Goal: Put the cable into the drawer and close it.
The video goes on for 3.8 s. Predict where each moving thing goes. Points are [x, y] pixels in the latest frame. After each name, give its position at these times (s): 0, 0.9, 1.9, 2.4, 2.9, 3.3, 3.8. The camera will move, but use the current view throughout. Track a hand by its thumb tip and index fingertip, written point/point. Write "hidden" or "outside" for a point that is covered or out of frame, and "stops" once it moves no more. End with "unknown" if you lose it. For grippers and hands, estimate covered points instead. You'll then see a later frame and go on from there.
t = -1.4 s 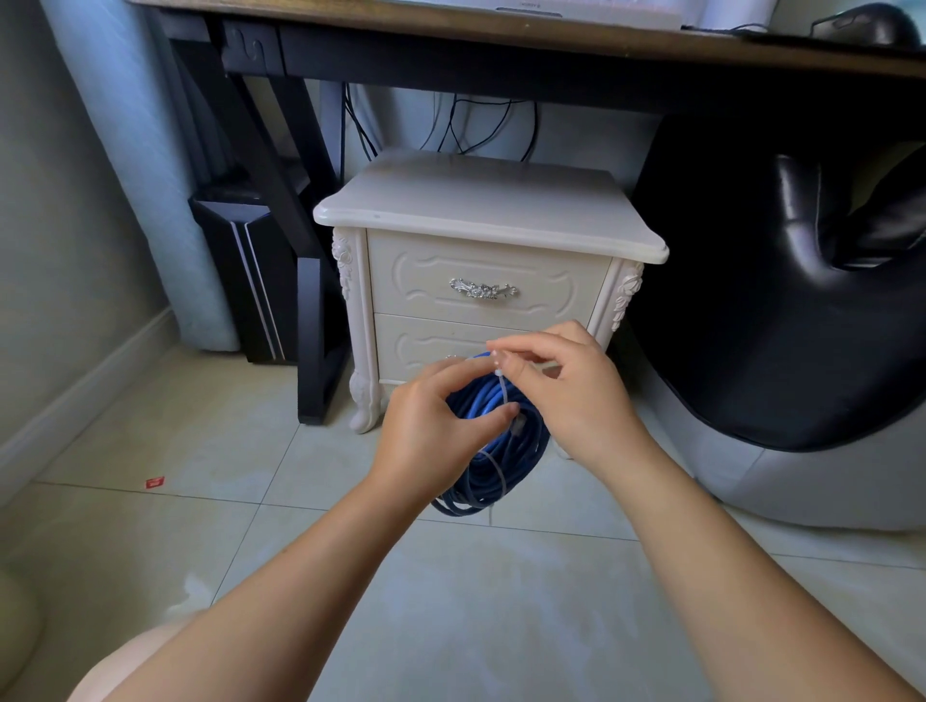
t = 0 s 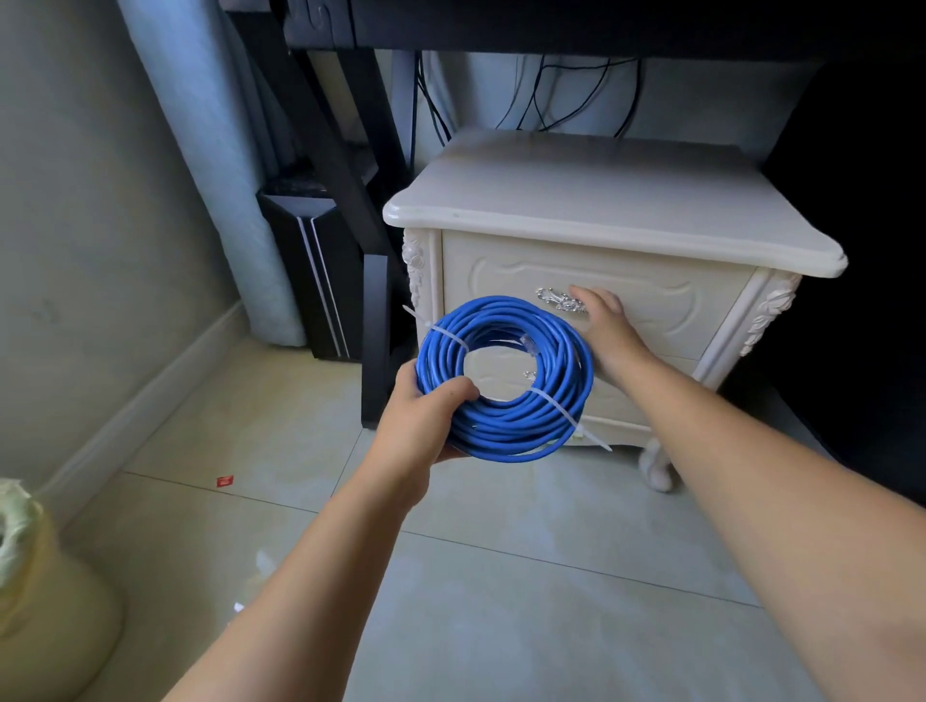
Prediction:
coiled blue cable: [505, 379] [584, 344] [594, 320] [613, 309] [613, 309] hidden hidden
white drawer with silver handle: [583, 300] [576, 393] [576, 393] [584, 390] [577, 331] [581, 303] [580, 297]
left hand: [473, 390]/[455, 362] [541, 338]/[530, 333] [579, 285]/[574, 301] [551, 359]/[539, 372] [547, 366]/[545, 312] [557, 341]/[554, 285] [563, 332]/[556, 275]
right hand: [569, 331]/[569, 295] [660, 260]/[619, 302] [648, 302]/[641, 306] [636, 369]/[641, 392] [607, 389]/[607, 328] [599, 355]/[601, 296] [601, 346]/[604, 288]

